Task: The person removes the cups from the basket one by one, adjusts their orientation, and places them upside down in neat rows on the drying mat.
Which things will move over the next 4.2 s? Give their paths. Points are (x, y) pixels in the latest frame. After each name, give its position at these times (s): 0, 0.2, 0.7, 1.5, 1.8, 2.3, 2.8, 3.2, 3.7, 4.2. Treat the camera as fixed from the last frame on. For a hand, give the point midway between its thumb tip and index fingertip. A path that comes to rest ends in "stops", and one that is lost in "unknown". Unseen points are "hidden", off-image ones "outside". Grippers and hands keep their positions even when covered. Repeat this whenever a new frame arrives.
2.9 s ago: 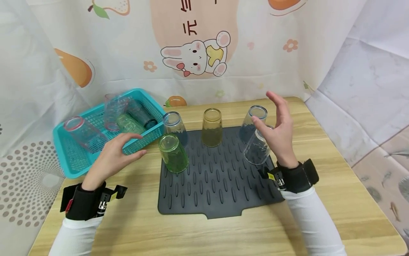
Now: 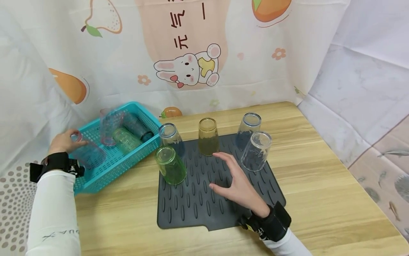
translucent pink cup: (89, 151) (90, 152) (86, 152) (83, 137) (86, 135) (94, 129) (105, 122) (117, 121) (131, 123) (152, 135)
left hand: (81, 139) (83, 139) (77, 137) (73, 121) (76, 118) (85, 111) (99, 102) (112, 98) (128, 99) (153, 114)

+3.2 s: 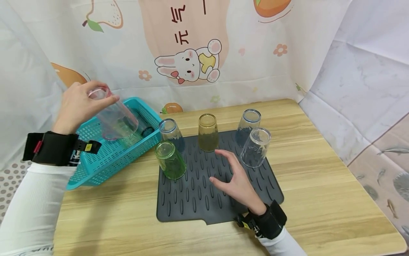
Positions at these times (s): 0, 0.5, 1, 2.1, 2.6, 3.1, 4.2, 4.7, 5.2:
translucent pink cup: (116, 115) (129, 118) (150, 129) (191, 157) (196, 165) (198, 166) (209, 153) stops
left hand: (112, 93) (128, 94) (152, 109) (202, 145) (210, 154) (213, 157) (179, 161) (176, 166) (178, 169)
right hand: (216, 166) (214, 163) (209, 161) (188, 149) (191, 157) (195, 159) (209, 147) stops

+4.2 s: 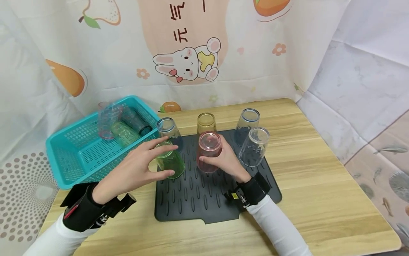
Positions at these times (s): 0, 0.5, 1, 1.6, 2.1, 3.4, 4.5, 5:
left hand: (178, 161) (176, 166) (178, 168) (179, 170) (179, 172) (136, 143) (98, 108) (102, 106)
right hand: (208, 147) (210, 148) (210, 147) (210, 147) (212, 148) (205, 132) (193, 144) (195, 159)

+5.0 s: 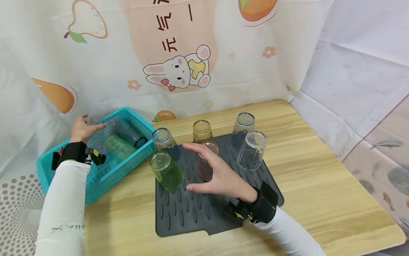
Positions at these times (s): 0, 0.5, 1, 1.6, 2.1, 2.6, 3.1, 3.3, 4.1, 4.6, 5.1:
translucent pink cup: (98, 135) (102, 133) (103, 133) (95, 135) (92, 134) (98, 128) (106, 122) (113, 121) (151, 127) (173, 139) (193, 153)
left hand: (95, 118) (101, 121) (100, 120) (85, 121) (81, 116) (87, 110) (95, 104) (101, 102) (140, 105) (159, 114) (176, 129)
right hand: (190, 167) (195, 182) (198, 191) (207, 206) (212, 206) (212, 207) (212, 206) (211, 206) (210, 196) (211, 190) (209, 178)

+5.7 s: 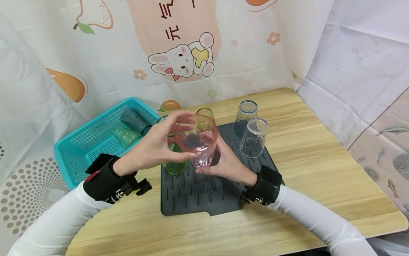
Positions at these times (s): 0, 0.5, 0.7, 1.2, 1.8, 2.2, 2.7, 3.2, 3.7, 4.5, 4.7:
translucent pink cup: (199, 140) (204, 150) (202, 153) (194, 167) (197, 169) (198, 168) (202, 150) (205, 147) (208, 145) (249, 149) (251, 153)
left hand: (197, 136) (202, 147) (200, 151) (200, 165) (201, 170) (201, 169) (194, 146) (194, 144) (194, 140) (185, 139) (184, 141)
right hand: (203, 152) (205, 162) (206, 164) (205, 173) (204, 176) (204, 173) (219, 148) (221, 142) (231, 138) (269, 144) (268, 146)

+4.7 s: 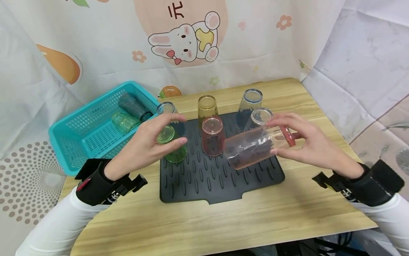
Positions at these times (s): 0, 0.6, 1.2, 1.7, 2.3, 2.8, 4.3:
translucent pink cup: (256, 146) (261, 153) (267, 156) (266, 157) (266, 157) (266, 157) (271, 157)
left hand: (188, 131) (187, 135) (185, 139) (184, 139) (168, 122) (148, 109) (134, 129)
right hand: (275, 140) (270, 149) (272, 153) (270, 157) (271, 157) (271, 157) (275, 157)

